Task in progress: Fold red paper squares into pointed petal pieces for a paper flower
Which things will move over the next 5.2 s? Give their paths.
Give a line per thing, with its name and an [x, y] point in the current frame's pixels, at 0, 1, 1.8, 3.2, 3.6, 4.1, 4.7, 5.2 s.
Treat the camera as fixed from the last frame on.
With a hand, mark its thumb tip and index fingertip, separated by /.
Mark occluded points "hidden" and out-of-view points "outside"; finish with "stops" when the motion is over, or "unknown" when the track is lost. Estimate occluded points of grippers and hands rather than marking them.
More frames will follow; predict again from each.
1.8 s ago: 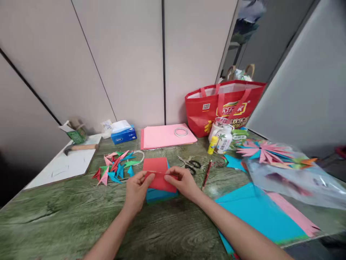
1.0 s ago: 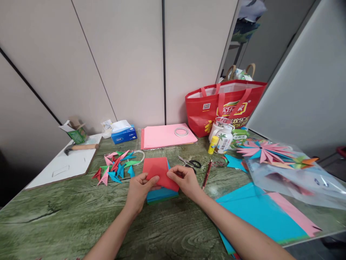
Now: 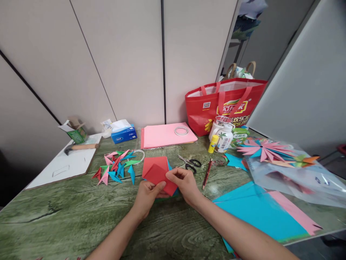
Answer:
red paper square: [161, 180] [162, 177] [162, 176] [161, 181] [153, 174] [161, 177] [165, 167] [163, 169]
left hand: [168, 184]/[169, 188] [175, 191]/[177, 199] [163, 179]/[161, 195] [155, 181]/[160, 181] [146, 173]/[149, 172] [153, 178]/[157, 177] [151, 172]/[147, 159] [159, 178]/[158, 166]
right hand: [167, 175]/[167, 178] [168, 174]/[170, 177] [168, 173]/[169, 177] [170, 177]/[168, 179] [177, 165]/[176, 168] [170, 169]/[170, 172] [178, 161]/[179, 156] [167, 179]/[171, 154]

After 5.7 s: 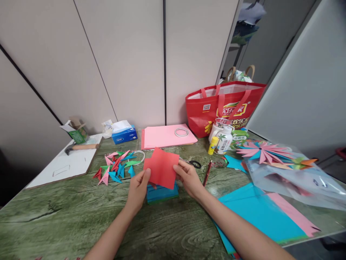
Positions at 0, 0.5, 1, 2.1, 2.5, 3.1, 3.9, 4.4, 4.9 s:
red paper square: [163, 168] [163, 168] [163, 173] [155, 173] [158, 176] [165, 172] [158, 173] [160, 175] [160, 176]
left hand: [151, 171]/[156, 180] [155, 172]/[157, 166] [156, 173]/[157, 167] [152, 171]/[158, 167] [158, 175]/[159, 172] [157, 176]/[152, 163] [153, 172]/[150, 165] stops
right hand: [174, 166]/[169, 161] [175, 165]/[172, 161] [174, 168]/[176, 152] [163, 192]/[156, 183] [162, 191]/[158, 174] [164, 181]/[166, 167] [169, 173]/[163, 168] [166, 178]/[164, 170] [165, 178]/[163, 170]

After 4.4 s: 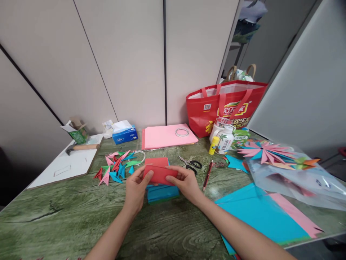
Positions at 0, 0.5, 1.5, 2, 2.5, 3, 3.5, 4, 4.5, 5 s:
red paper square: [161, 175] [161, 177] [160, 177] [163, 180] stops
left hand: [154, 172]/[153, 165] [153, 172]/[152, 168] [153, 172]/[151, 169] [156, 175]/[155, 172] [156, 174]/[157, 172] [156, 176]/[157, 172] [156, 175]/[156, 173] [155, 175]/[156, 173] [157, 175]/[156, 171] [166, 183]/[163, 178]
right hand: [166, 178]/[165, 170] [166, 179]/[164, 170] [166, 178]/[165, 173] [166, 178]/[166, 175] [165, 178]/[165, 177] [166, 178]/[166, 176] stops

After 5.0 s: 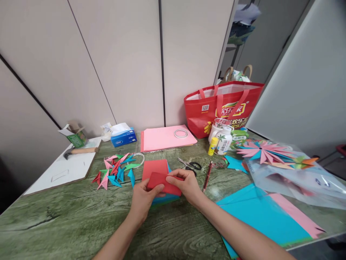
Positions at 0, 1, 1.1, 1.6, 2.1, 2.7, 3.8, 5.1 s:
red paper square: [164, 183] [166, 181] [167, 182] [165, 180] [166, 178] [163, 175] [164, 178] [162, 179]
left hand: [165, 186]/[163, 181] [159, 180]/[153, 163] [161, 182]/[158, 165] [161, 184]/[164, 178] [160, 184]/[163, 177] [156, 180]/[158, 173] [159, 183]/[162, 175] [161, 186]/[158, 169]
right hand: [167, 180]/[167, 179] [170, 177]/[171, 175] [169, 178]/[170, 177] [167, 181]/[169, 165] [166, 186]/[165, 176] [169, 181]/[169, 174] [166, 187]/[168, 176] [165, 182]/[168, 172]

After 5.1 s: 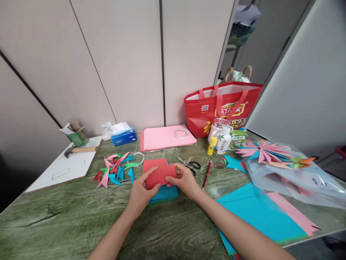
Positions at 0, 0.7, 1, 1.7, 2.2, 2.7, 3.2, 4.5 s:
red paper square: [162, 177] [162, 167] [159, 178] [152, 183] [154, 182] [157, 181] [155, 178] [158, 180]
left hand: [160, 184]/[158, 168] [136, 167]/[133, 158] [151, 181]/[148, 175] [148, 181]/[143, 168] [147, 180]/[141, 163] [147, 194]/[158, 185] [154, 192]/[148, 168] [155, 188]/[156, 184]
right hand: [165, 180]/[168, 171] [171, 168]/[173, 166] [163, 178]/[167, 177] [157, 196]/[161, 192] [160, 183]/[161, 175] [164, 178]/[163, 172] [161, 188]/[160, 173] [156, 195]/[159, 183]

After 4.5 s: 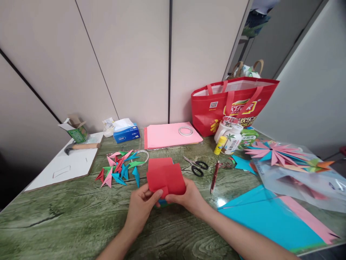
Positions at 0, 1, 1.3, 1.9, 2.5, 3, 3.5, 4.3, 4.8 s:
red paper square: [166, 181] [165, 182] [165, 182] [165, 182] [164, 182] [164, 181] [164, 180] [159, 178] [159, 179]
left hand: [164, 191]/[164, 186] [163, 190]/[165, 187] [163, 190]/[163, 189] [164, 191]/[165, 188] [163, 192]/[161, 186] [166, 196]/[155, 176] [161, 194]/[143, 167] [154, 187]/[158, 183] [156, 186]/[156, 181]
right hand: [165, 199]/[167, 185] [166, 195]/[168, 191] [165, 203]/[167, 189] [166, 200]/[168, 186] [170, 196]/[171, 178] [164, 200]/[167, 186] [169, 198]/[169, 186] [169, 192]/[173, 167] [169, 195]/[162, 190]

